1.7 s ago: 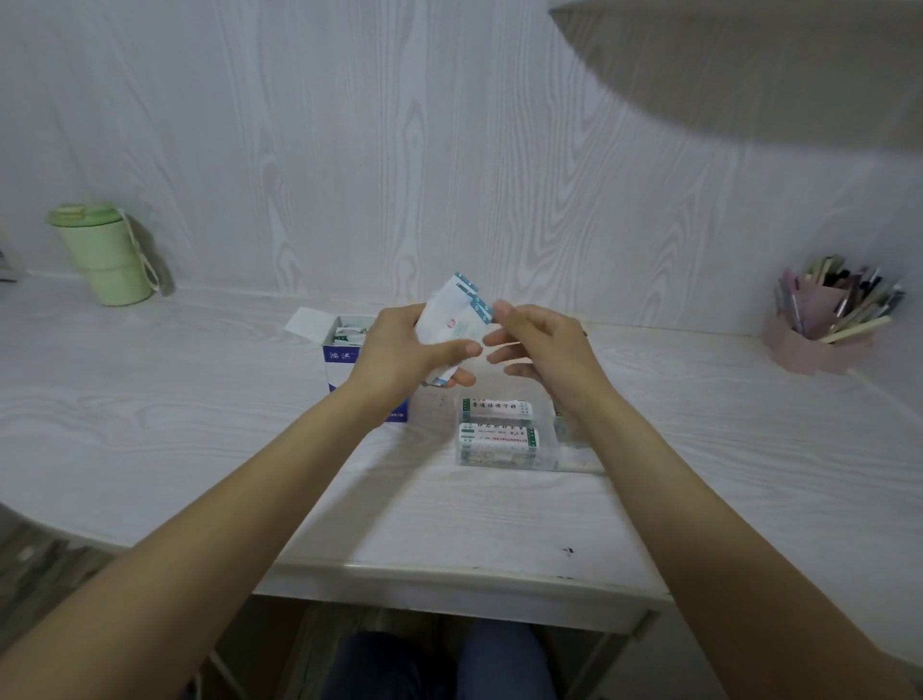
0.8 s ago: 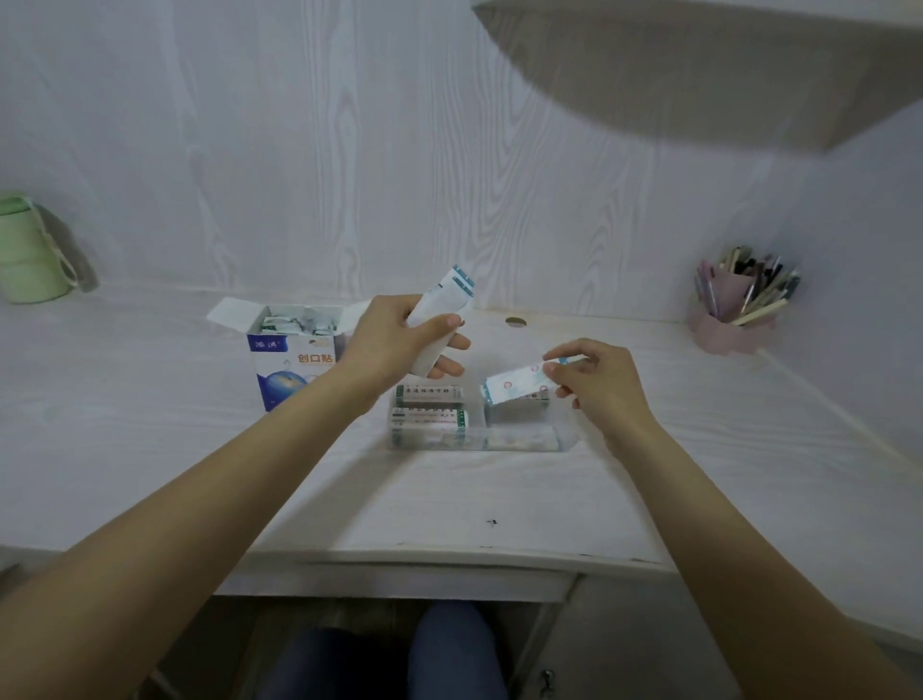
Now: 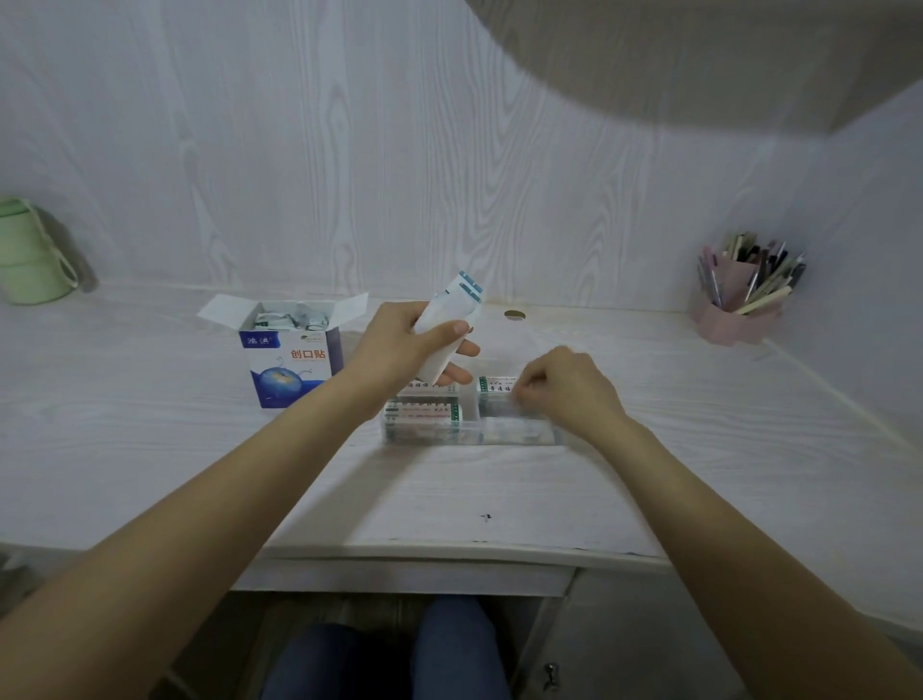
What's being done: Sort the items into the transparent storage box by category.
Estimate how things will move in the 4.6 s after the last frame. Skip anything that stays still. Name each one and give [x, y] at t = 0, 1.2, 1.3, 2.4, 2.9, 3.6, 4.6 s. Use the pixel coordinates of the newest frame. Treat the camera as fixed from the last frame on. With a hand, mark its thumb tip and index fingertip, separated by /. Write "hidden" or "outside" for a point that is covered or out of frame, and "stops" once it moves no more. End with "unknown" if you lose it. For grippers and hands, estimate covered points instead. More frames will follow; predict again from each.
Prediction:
white and blue wrapped bandage: hidden [517, 331] [526, 344] [512, 430] [517, 432] [517, 432] hidden
white and blue wrapped bandage: hidden hidden [480, 334] [493, 332] [495, 331] [489, 335] [511, 427]
left hand: [466, 322]/[465, 315] [468, 343]/[473, 329] [461, 337]/[465, 326] [476, 335]/[480, 323] [477, 335]/[480, 320] [473, 340]/[475, 325] [450, 322]/[454, 314]
right hand: [516, 389]/[516, 396] [534, 323]/[543, 334] [547, 336]/[552, 339] [500, 398]/[541, 417] [528, 389]/[553, 413] [526, 325]/[515, 327] [503, 393]/[528, 422]

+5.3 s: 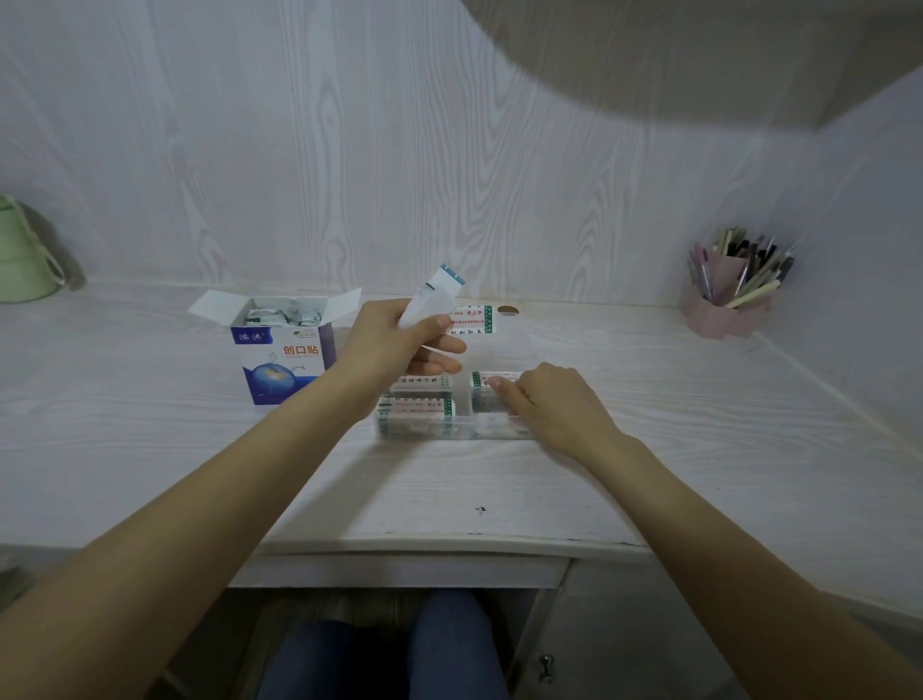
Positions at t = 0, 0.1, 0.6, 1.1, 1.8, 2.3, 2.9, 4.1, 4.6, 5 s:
bunch of wrapped bandages: [431, 299] [427, 298] [371, 282] [349, 285] [406, 318] [448, 327] [455, 330] [351, 292] [359, 297] [384, 322]
white and green wrapped bandage: [464, 319] [460, 318] [440, 331] [410, 382] [414, 382] [414, 382] [414, 382] [414, 382] hidden hidden
white and blue wrapped bandage: hidden hidden hidden hidden [460, 342] [508, 410] [505, 424] stops
white and green wrapped bandage: hidden hidden hidden hidden hidden hidden hidden [402, 330] [411, 380] [411, 381]
left hand: [447, 315]/[451, 310] [444, 315]/[448, 310] [386, 297]/[392, 300] [364, 298]/[372, 306] [426, 329]/[427, 341] [464, 333]/[470, 344] [476, 341]/[478, 350] [357, 284]/[365, 298] [364, 289]/[373, 298] [395, 312]/[404, 331]
right hand: [492, 370]/[524, 416] [493, 367]/[517, 413] [466, 327]/[464, 326] [431, 368]/[439, 370] [496, 333]/[488, 330] [548, 389]/[532, 392] [504, 381]/[530, 413] [435, 337]/[433, 334] [436, 372]/[431, 375] [397, 323]/[401, 308]

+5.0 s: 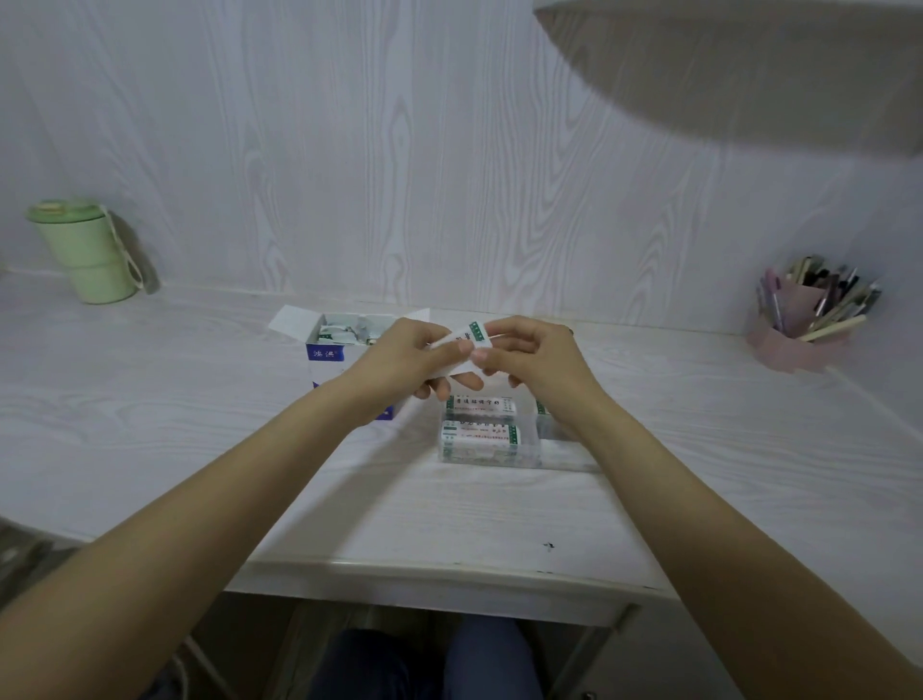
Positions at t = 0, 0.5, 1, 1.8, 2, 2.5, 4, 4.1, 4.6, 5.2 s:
white and green wrapped bandage: [467, 342] [490, 380] [483, 389] [480, 404] [480, 404] hidden hidden hidden hidden hidden
white and green wrapped bandage: hidden [414, 295] [424, 303] [465, 351] [486, 360] [478, 407] hidden hidden hidden [480, 406]
bunch of wrapped bandages: hidden hidden hidden hidden hidden hidden hidden hidden [355, 323] [370, 278]
left hand: [472, 338]/[477, 357] [410, 289]/[426, 312] [418, 296]/[434, 319] [479, 355]/[475, 363] [466, 358]/[467, 345] [443, 392]/[467, 390] [322, 353]/[325, 316] [322, 352]/[324, 319] [324, 350]/[328, 318] [370, 298]/[359, 310]
right hand: [473, 350]/[477, 335] [506, 366]/[505, 368] [496, 373]/[496, 372] [483, 340]/[477, 338] [508, 353]/[506, 347] [493, 396]/[497, 402] [350, 334]/[347, 335] [352, 332]/[349, 332] [352, 292]/[359, 297] [381, 256]/[368, 258]

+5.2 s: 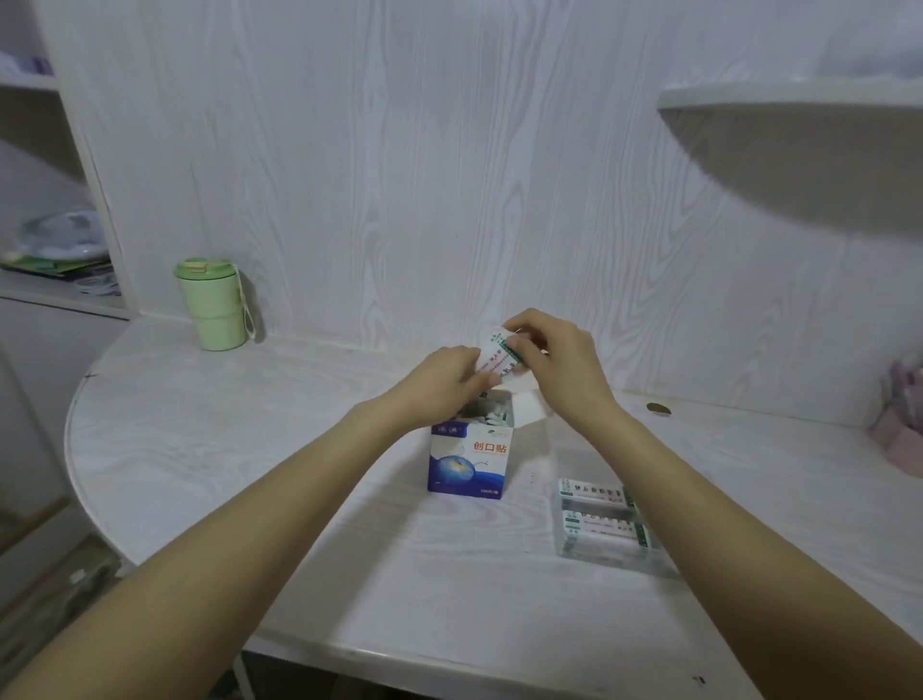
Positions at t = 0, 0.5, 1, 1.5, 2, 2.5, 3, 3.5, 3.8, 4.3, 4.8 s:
bunch of wrapped bandages: [498, 355] [547, 352] [579, 390] [606, 420] [591, 412] [557, 393] [561, 403] [577, 425] [577, 413] [589, 417] [576, 390]
white and green wrapped bandage: hidden hidden [612, 436] [641, 469] [638, 465] [608, 488] [609, 497] stops
white and green wrapped bandage: hidden hidden hidden hidden hidden hidden hidden [582, 461] [594, 457] [622, 448] [617, 458]
left hand: [496, 375]/[479, 383] [544, 347]/[562, 370] [596, 411]/[589, 392] [628, 444]/[623, 427] [606, 450]/[600, 421] [568, 425]/[568, 406] [582, 439]/[574, 416] [589, 430]/[595, 433] [587, 421]/[601, 435] [603, 422]/[608, 426] [576, 389]/[586, 398]
right hand: [514, 336]/[501, 337] [563, 356]/[562, 334] [611, 424]/[614, 402] [636, 446]/[641, 424] [630, 452]/[637, 439] [609, 471]/[614, 475] [599, 422]/[593, 425] [594, 437]/[596, 419] [602, 437]/[607, 421] [635, 433]/[645, 430] [626, 457]/[634, 441]

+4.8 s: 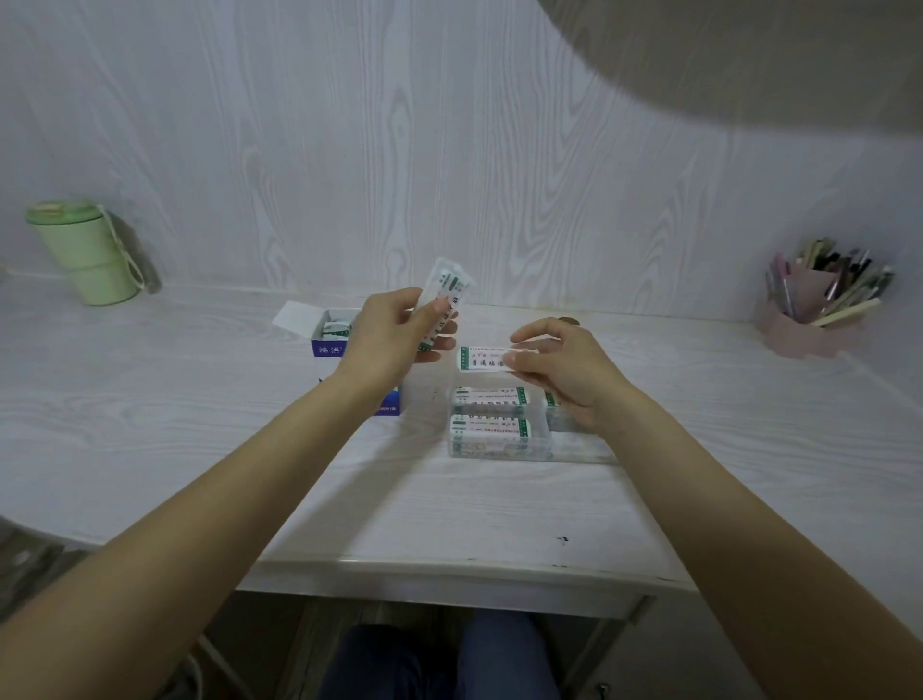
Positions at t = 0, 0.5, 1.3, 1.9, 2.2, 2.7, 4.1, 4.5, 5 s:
bunch of wrapped bandages: [443, 296] [431, 289] [465, 314] [432, 303] [435, 312] [462, 328] hidden hidden hidden
white and green wrapped bandage: [492, 359] [480, 398] [487, 398] hidden hidden hidden hidden hidden hidden
white and green wrapped bandage: hidden hidden [464, 355] [485, 394] stops
white and green wrapped bandage: hidden hidden hidden hidden hidden [491, 337] [485, 426] stops
white and green wrapped bandage: hidden hidden hidden hidden hidden hidden [450, 328] [457, 334] [494, 359]
left hand: [442, 294]/[454, 303] [432, 284]/[443, 292] [476, 328]/[484, 330] [428, 309]/[429, 303] [434, 318]/[435, 309] [459, 320]/[475, 337] [453, 330]/[460, 351] [461, 334]/[466, 354] [477, 357]/[480, 355]
right hand: [503, 359]/[510, 343] [485, 388]/[489, 389] [476, 326]/[479, 320] [503, 377]/[496, 377] [495, 379]/[491, 373] [490, 337]/[491, 315] [492, 416]/[488, 412] [491, 389]/[488, 396] [516, 351]/[518, 351]

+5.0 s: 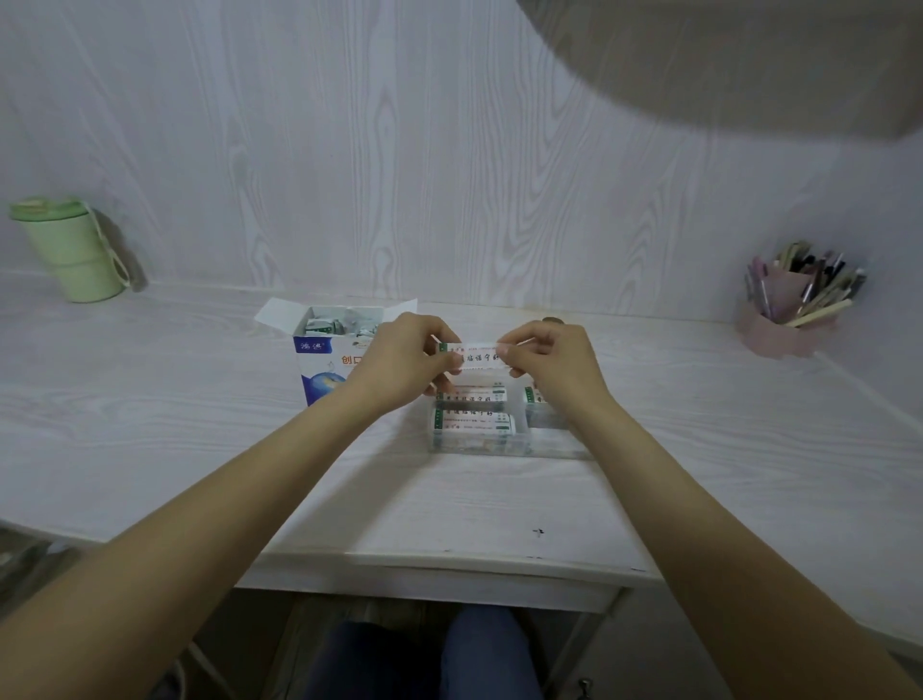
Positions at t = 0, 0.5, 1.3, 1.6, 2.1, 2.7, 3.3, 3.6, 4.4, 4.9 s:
white and green wrapped bandage: [475, 357] [470, 393] hidden hidden hidden [470, 394] [470, 394] [470, 394] hidden hidden
bunch of wrapped bandages: hidden hidden hidden hidden [323, 317] [342, 302] [317, 245] [340, 230] [397, 261] [414, 281]
white and green wrapped bandage: hidden hidden hidden hidden hidden hidden [351, 286] [432, 288] [463, 386] [466, 388]
left hand: [457, 353]/[460, 351] [445, 374]/[454, 370] [331, 350]/[313, 297] [317, 353]/[309, 304] [317, 349]/[309, 299] [336, 290]/[336, 275] [313, 230]/[321, 250] [333, 239]/[351, 249] [387, 263]/[406, 271] [418, 277]/[423, 279]
right hand: [496, 348]/[497, 348] [482, 382]/[489, 380] [351, 306]/[342, 299] [325, 310]/[319, 311] [329, 295]/[334, 301] [351, 271]/[354, 276] [386, 276]/[381, 280] [455, 288]/[455, 282] [444, 346]/[484, 381] [457, 290]/[443, 300]

